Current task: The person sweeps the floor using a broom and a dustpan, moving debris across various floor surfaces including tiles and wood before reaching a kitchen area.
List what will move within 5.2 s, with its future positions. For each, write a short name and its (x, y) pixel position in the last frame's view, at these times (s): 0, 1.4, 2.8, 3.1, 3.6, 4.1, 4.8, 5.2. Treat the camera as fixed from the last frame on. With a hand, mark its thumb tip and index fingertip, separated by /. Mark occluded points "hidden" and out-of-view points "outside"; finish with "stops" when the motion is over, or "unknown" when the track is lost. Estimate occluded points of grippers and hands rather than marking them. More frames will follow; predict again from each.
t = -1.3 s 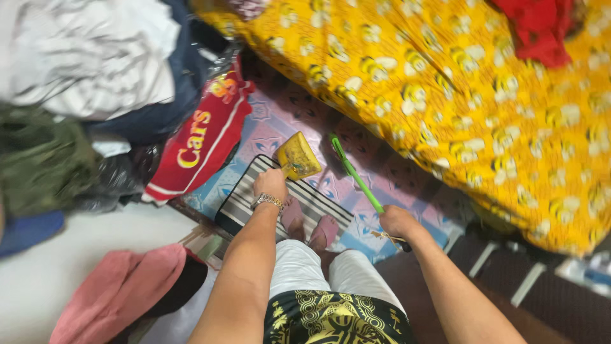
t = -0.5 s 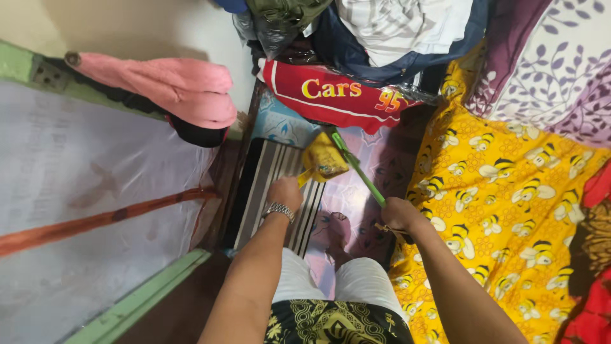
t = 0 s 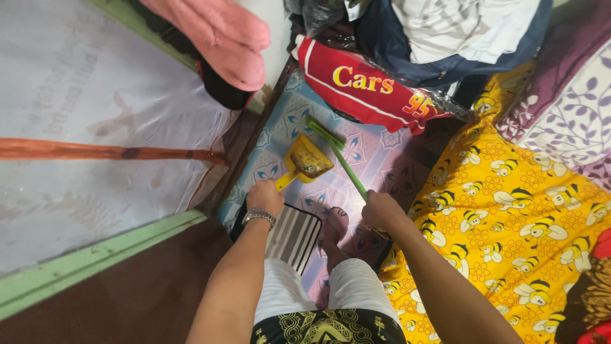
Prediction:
green broom: (347, 167) (299, 91) (287, 124) (292, 107) (282, 109) (284, 107) (288, 124) (287, 141)
yellow dustpan: (307, 160) (238, 149) (237, 156) (239, 156) (231, 157) (237, 155) (236, 157) (232, 162)
small wrapper scraps: hidden hidden hidden (252, 111) (263, 116) (271, 120) (291, 138) (291, 138)
left hand: (278, 192)/(274, 187) (234, 175)/(233, 175) (239, 175)/(240, 174) (237, 174)/(240, 173) (233, 178)/(235, 178) (240, 173)/(243, 173) (222, 176)/(223, 173) (215, 185)/(215, 183)
right hand: (368, 207)/(371, 201) (333, 110)/(328, 100) (328, 136)/(321, 127) (323, 129)/(319, 120) (327, 118)/(315, 110) (321, 118)/(314, 112) (326, 136)/(322, 134) (314, 167)/(314, 164)

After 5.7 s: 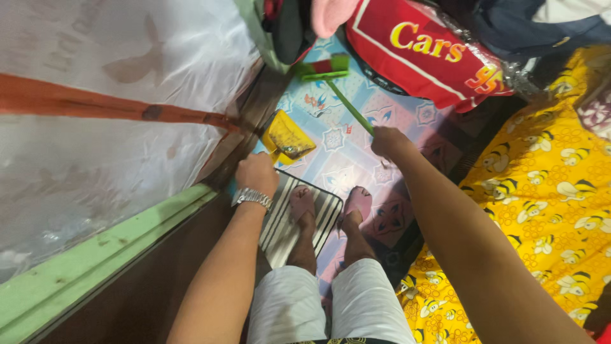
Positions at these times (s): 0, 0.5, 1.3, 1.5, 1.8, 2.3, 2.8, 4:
green broom: (347, 104) (348, 103) (336, 132) (325, 145) (323, 167) (329, 165) (383, 141) (363, 150)
yellow dustpan: (286, 140) (283, 144) (275, 184) (283, 193) (294, 216) (300, 218) (307, 199) (310, 134)
small wrapper scraps: (315, 102) (315, 102) (315, 102) (315, 102) (315, 102) (315, 102) (325, 114) (323, 119)
left hand: (266, 169)/(265, 168) (261, 177)/(260, 175) (262, 226)/(259, 225) (281, 240)/(276, 240) (292, 262)/(285, 261) (299, 268)/(291, 265) (294, 250)/(285, 248) (290, 142)/(291, 142)
right hand: (377, 139)/(375, 134) (381, 138)/(377, 132) (383, 148)/(372, 141) (373, 162)/(362, 153) (362, 176)/(366, 176) (385, 172)/(367, 165) (435, 169)/(429, 163) (362, 184)/(365, 184)

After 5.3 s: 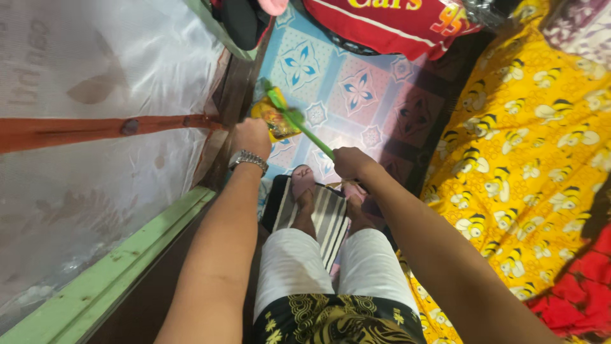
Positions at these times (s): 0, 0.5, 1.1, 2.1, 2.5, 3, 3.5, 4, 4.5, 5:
green broom: (310, 137) (334, 116) (370, 139) (409, 168) (322, 156) (322, 140) (358, 144) (437, 182) (501, 176) (474, 176)
yellow dustpan: (274, 118) (269, 120) (298, 116) (281, 149) (273, 146) (267, 147) (273, 152) (375, 138) (446, 145) (455, 120)
small wrapper scraps: (274, 118) (270, 120) (292, 120) (275, 149) (273, 147) (268, 147) (273, 152) (364, 129) (428, 137) (436, 114)
left hand: (259, 131)/(260, 133) (256, 130)/(258, 133) (266, 141)/(263, 137) (243, 178)/(241, 175) (243, 167)/(242, 166) (244, 167)/(245, 168) (244, 174)/(245, 175) (319, 171)/(313, 160) (390, 164)/(379, 153) (399, 107)/(396, 90)
right hand: (338, 164)/(337, 162) (360, 155)/(361, 151) (390, 188)/(394, 187) (423, 202)/(423, 206) (332, 192)/(336, 188) (335, 172)/(338, 167) (396, 188)/(401, 194) (439, 231)/(435, 245) (483, 224)/(472, 236) (450, 226)/(439, 232)

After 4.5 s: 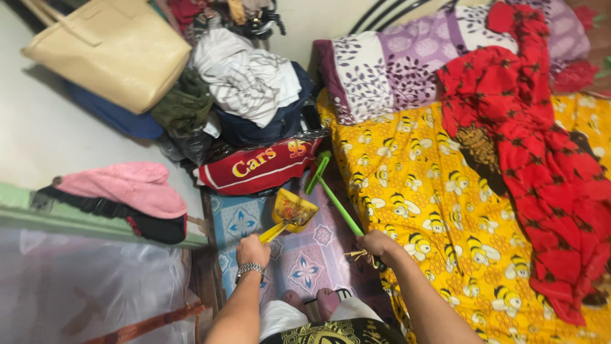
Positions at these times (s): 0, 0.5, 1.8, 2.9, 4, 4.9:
green broom: (338, 205) (338, 215) outside (303, 301) (299, 313) outside
yellow dustpan: (291, 212) (296, 196) (333, 231) (363, 293) (367, 293) outside
small wrapper scraps: (294, 213) (297, 196) (334, 232) (363, 294) (366, 293) outside
left hand: (266, 244)/(259, 242) (258, 211)/(253, 205) (276, 209)/(280, 199) (368, 238)/(377, 240) (374, 240)/(385, 246) (370, 298)/(379, 299)
right hand: (356, 237)/(358, 250) (349, 254)/(349, 263) outside (281, 279)/(280, 271) (271, 295)/(268, 288) outside

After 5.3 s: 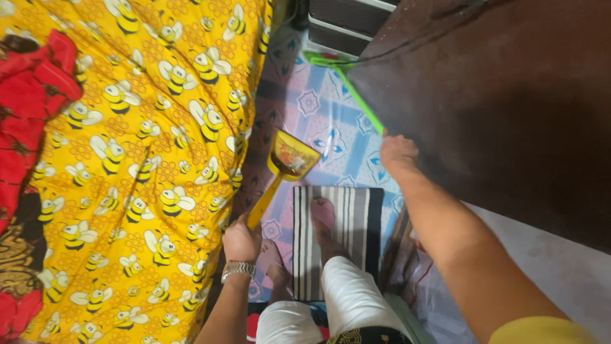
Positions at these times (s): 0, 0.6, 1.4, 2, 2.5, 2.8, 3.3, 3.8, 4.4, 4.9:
green broom: (358, 97) (344, 115) (337, 153) (316, 146) (304, 116) (313, 159) (326, 183) (386, 235) (387, 239) (332, 221)
yellow dustpan: (291, 158) (283, 166) (284, 165) (273, 174) (268, 174) (268, 175) (267, 189) (272, 205) stops
small wrapper scraps: (291, 158) (283, 166) (285, 164) (273, 175) (267, 175) (268, 177) (265, 191) (270, 205) stops
left hand: (259, 223)/(248, 213) (253, 232)/(242, 221) (255, 224)/(245, 214) (249, 206)/(246, 203) (254, 195)/(253, 197) (254, 194)/(256, 196) (252, 204)/(253, 207) (245, 218)/(243, 215) (247, 205)/(247, 207) (248, 205)/(248, 206)
right hand: (386, 135)/(391, 146) (385, 155)/(378, 137) (354, 209)/(353, 183) (339, 188)/(338, 171) (326, 151)/(327, 143) (350, 202)/(344, 183) (354, 223)/(352, 206) (389, 280)/(394, 273) (387, 289)/(387, 288) (328, 251)/(328, 257)

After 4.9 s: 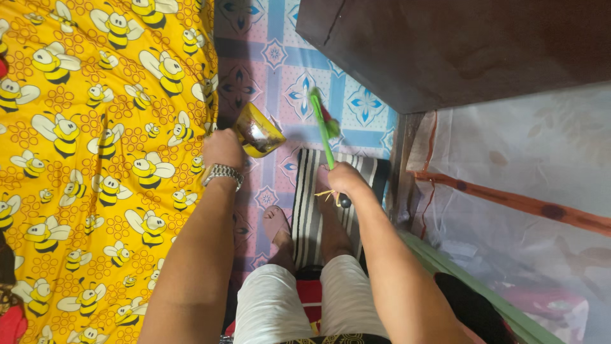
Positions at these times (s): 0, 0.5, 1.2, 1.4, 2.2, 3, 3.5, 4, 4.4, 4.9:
green broom: (325, 140) (301, 88) (336, 127) (298, 142) (284, 143) (390, 204) outside outside outside outside
yellow dustpan: (256, 132) (251, 130) (255, 136) (257, 133) (254, 136) (320, 162) (478, 242) outside outside outside
small wrapper scraps: (256, 133) (250, 131) (256, 138) (257, 134) (257, 137) (319, 162) (458, 212) outside outside outside
white mesh curtain with orange trim: (520, 204) (520, 204) (520, 204) (520, 204) (520, 204) (520, 204) (520, 204) outside outside hidden
left hand: (229, 139)/(229, 142) (230, 144)/(230, 146) (228, 151)/(228, 154) (232, 146)/(233, 149) (239, 157)/(227, 156) (286, 181)/(285, 178) (491, 224)/(490, 211) outside outside outside
right hand: (328, 172)/(329, 180) (324, 129)/(323, 118) (341, 159)/(342, 160) (313, 178)/(314, 182) (306, 170)/(307, 171) (407, 221)/(393, 221) outside outside outside outside

